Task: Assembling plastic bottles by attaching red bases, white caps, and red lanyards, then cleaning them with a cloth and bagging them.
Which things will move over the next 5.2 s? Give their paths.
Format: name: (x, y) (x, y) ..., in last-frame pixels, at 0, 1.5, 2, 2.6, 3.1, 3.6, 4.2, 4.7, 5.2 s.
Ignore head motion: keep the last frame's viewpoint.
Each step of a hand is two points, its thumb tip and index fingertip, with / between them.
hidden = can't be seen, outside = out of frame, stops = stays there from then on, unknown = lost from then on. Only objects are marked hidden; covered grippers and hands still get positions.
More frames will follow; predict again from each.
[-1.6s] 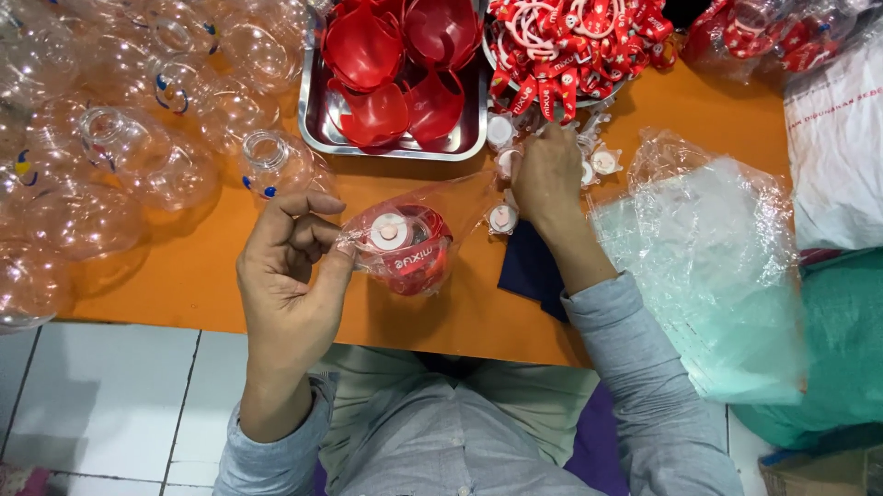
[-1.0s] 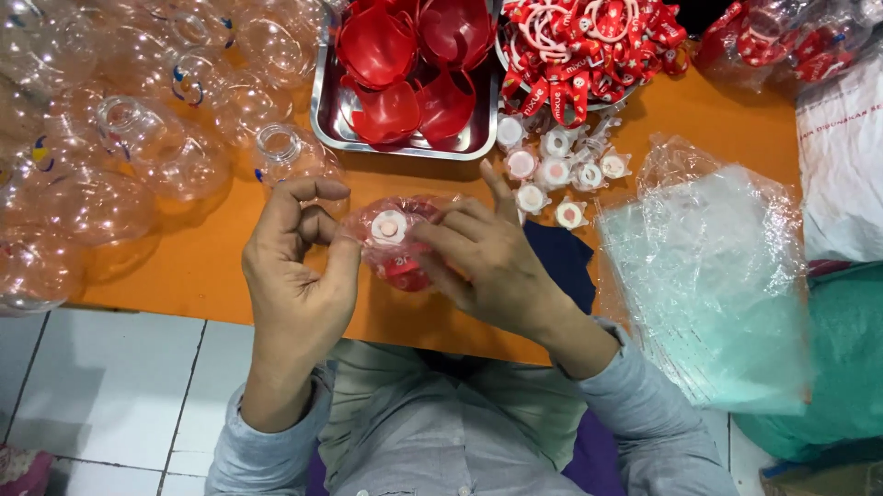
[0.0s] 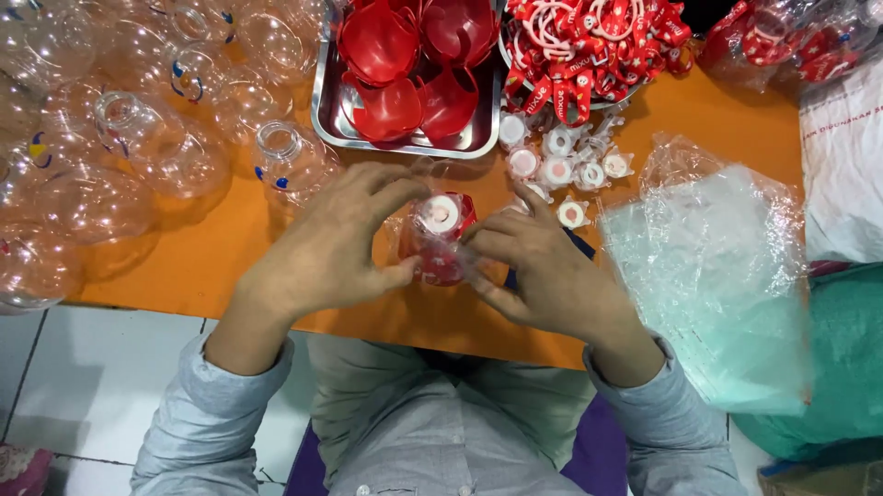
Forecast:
bagged bottle with red base, lanyard and white cap: (437, 240) (435, 248) (442, 259) (583, 223) (810, 154) (852, 99) (832, 91) stops
left hand: (419, 267)/(429, 196) (416, 213)/(418, 215) (414, 214)/(428, 185) (507, 196)/(510, 173) (852, 117)/(794, 162) (867, 71)/(842, 89) (826, 120)/(804, 82) (520, 197)/(525, 164) (459, 283)/(456, 252)
right hand: (469, 271)/(473, 268) (494, 214)/(501, 259) (427, 294)/(445, 223) (661, 272)/(652, 222) (827, 178)/outside outside (868, 59)/outside (787, 244)/(813, 202) (461, 331)/(466, 290)

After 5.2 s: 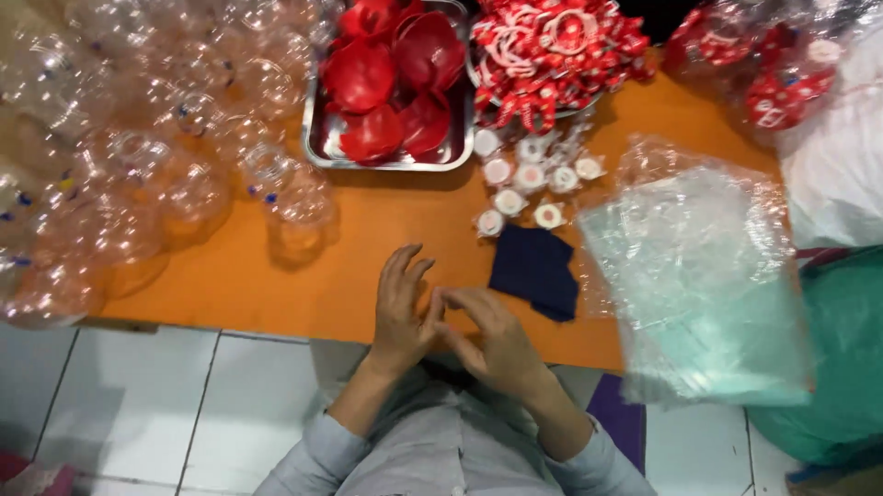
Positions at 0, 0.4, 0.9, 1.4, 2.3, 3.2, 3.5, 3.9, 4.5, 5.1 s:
clear plastic bottle with printed face: (287, 186) (287, 186) (287, 186) (391, 221) (412, 233) stops
navy blue cloth: (534, 271) (534, 271) (534, 271) (531, 254) (480, 257) (507, 287) (513, 288) (509, 292) (494, 295) (507, 332)
left hand: (437, 287)/(431, 257) (400, 274)/(402, 266) (314, 186)/(231, 165) (415, 237)/(367, 191) (445, 249)/(396, 196) (496, 273)/(479, 250) (496, 263)/(491, 261) (507, 281)/(512, 264) (502, 296)/(508, 294) (498, 303)/(505, 304)
right hand: (435, 329)/(439, 291) (428, 301)/(440, 287) (481, 294)/(486, 276) (531, 273)/(525, 248) (517, 255)/(497, 237) (501, 313)/(517, 296) (520, 307)/(514, 305) (531, 301)/(528, 286) (493, 326)/(520, 270) (523, 320)/(522, 299)

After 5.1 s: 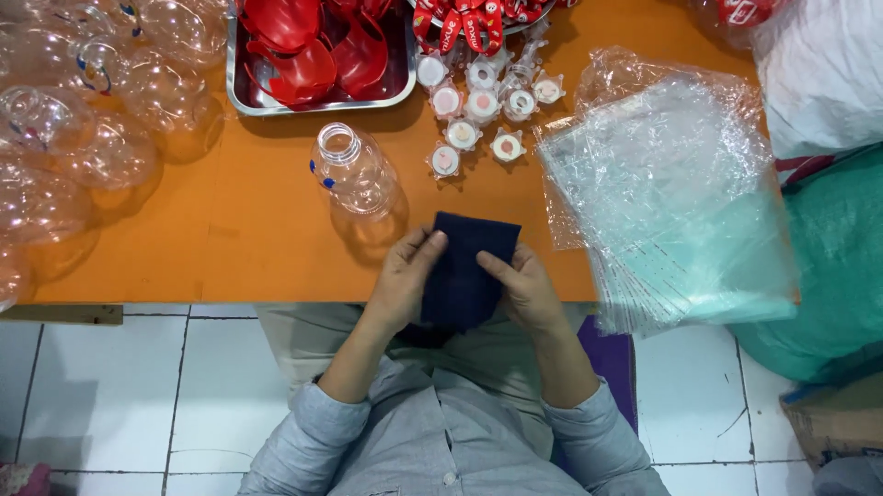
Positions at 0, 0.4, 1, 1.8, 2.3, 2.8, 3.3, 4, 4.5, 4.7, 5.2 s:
clear plastic bottle with printed face: (353, 171) (353, 171) (344, 148) (347, 110) (339, 141) (355, 155) (366, 144) (388, 153) (388, 135) (386, 141) (382, 131)
navy blue cloth: (466, 270) (469, 281) (363, 163) (340, 131) (362, 138) (361, 116) (391, 98) (404, 100) (385, 124) (381, 126) (396, 115)
left hand: (446, 234)/(455, 235) (452, 286)/(444, 242) (365, 181)/(329, 118) (370, 157)/(347, 106) (365, 164)/(350, 99) (364, 142)/(356, 99) (379, 174)/(344, 76) (398, 183)/(370, 93) (393, 147)/(387, 83) (384, 157)/(374, 83) (381, 147)/(377, 83)
right hand: (478, 251)/(476, 231) (468, 271)/(463, 246) (354, 180)/(373, 110) (333, 162)/(317, 108) (354, 160)/(342, 99) (355, 156)/(354, 88) (388, 126)/(362, 108) (403, 105)/(366, 111) (376, 161)/(373, 101) (386, 158)/(373, 117) (375, 163)/(397, 92)

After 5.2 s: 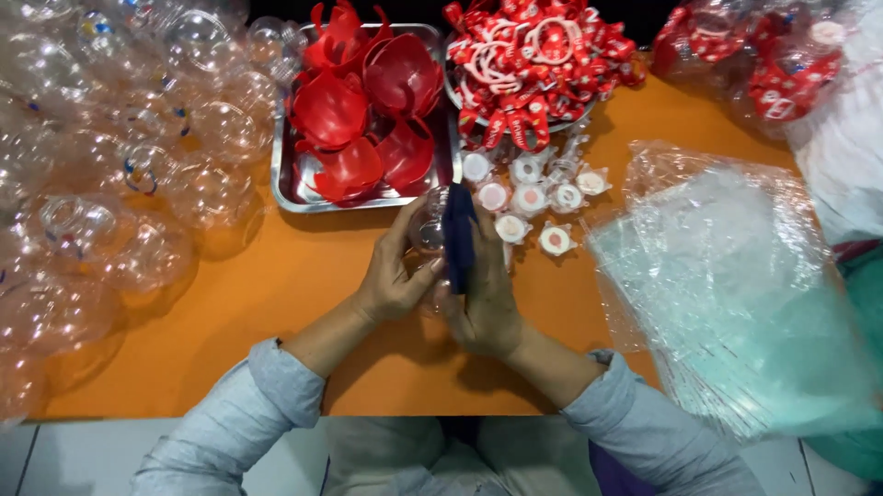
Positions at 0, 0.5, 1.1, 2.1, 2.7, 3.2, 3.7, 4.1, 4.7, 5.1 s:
clear plastic bottle with printed face: (437, 245) (439, 253) (433, 238) (429, 244) (429, 238) (441, 227) (421, 234) (423, 234) (439, 253) (433, 239)
navy blue cloth: (459, 237) (465, 227) (438, 270) (467, 249) (462, 259) (471, 257) (464, 252) (453, 250) (473, 224) (431, 247)
left hand: (438, 264)/(433, 197) (420, 255)/(434, 201) (405, 239)/(421, 191) (414, 244)/(429, 204) (416, 224)/(432, 196) (417, 212)/(428, 189) (401, 219)/(427, 215) (413, 223)/(429, 215) (407, 229)/(442, 212) (402, 231)/(431, 208)
right hand: (435, 285)/(461, 214) (467, 266)/(470, 210) (417, 311)/(428, 263) (460, 271)/(464, 230) (450, 292)/(462, 238) (436, 290)/(475, 224) (446, 280)/(463, 237) (441, 296)/(464, 224) (455, 279)/(466, 204) (426, 309)/(418, 246)

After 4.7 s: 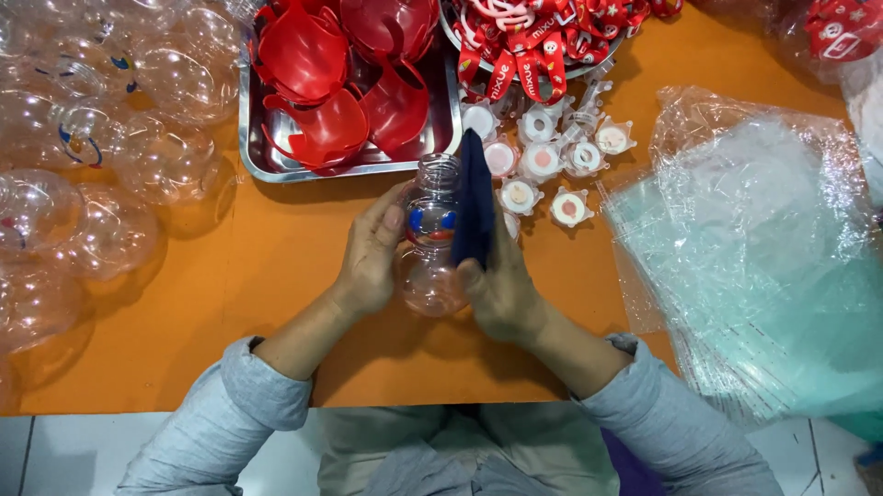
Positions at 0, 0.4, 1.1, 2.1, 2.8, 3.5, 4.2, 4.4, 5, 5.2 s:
clear plastic bottle with printed face: (433, 234) (426, 218) (426, 221) (438, 240) (440, 239) (434, 232) (438, 233) (424, 230) stops
navy blue cloth: (473, 201) (423, 231) (421, 231) (477, 187) (478, 187) (470, 195) (474, 182) (448, 199) (443, 199) (437, 196)
left hand: (394, 208)/(436, 183) (387, 211)/(423, 180) (383, 210)/(425, 181) (395, 220)/(432, 182) (403, 223)/(441, 185) (395, 211)/(432, 180) (396, 213)/(435, 182) (395, 210)/(433, 191) (398, 209)/(434, 183) (400, 214)/(432, 186)
right hand: (452, 269)/(464, 175) (419, 305)/(408, 229) (407, 314)/(406, 223) (452, 253)/(436, 209) (461, 244)/(442, 208) (464, 262)/(468, 173) (465, 253)/(460, 187) (442, 286)/(446, 193) (443, 303)/(450, 197) (435, 307)/(431, 209)

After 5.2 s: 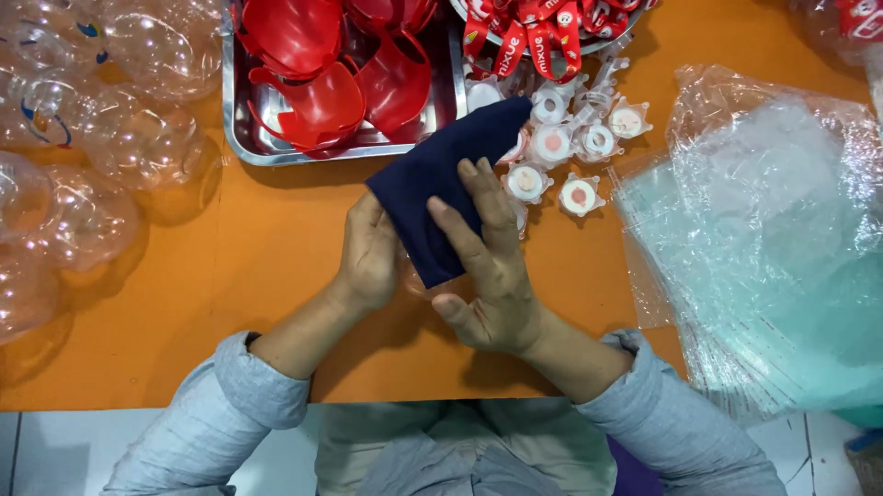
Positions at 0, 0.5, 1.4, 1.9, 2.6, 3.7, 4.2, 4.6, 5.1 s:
navy blue cloth: (439, 186) (453, 184) (454, 183) (450, 185) (474, 178) (457, 193) (482, 193) (463, 189) (484, 184)
left hand: (398, 204)/(433, 172) (409, 205)/(430, 165) (403, 204)/(437, 159) (418, 218)/(431, 159) (419, 217)/(420, 163) (417, 222)/(411, 162) (432, 228)/(418, 164) (421, 214)/(410, 154) (403, 212)/(408, 157)
right hand: (436, 307)/(432, 200) (436, 291)/(440, 198) (466, 247)/(455, 175) (438, 276)/(459, 186) (461, 271)/(481, 164) (423, 303)/(468, 185) (443, 264)/(470, 184) (472, 249)/(463, 182) (466, 254)/(455, 196)

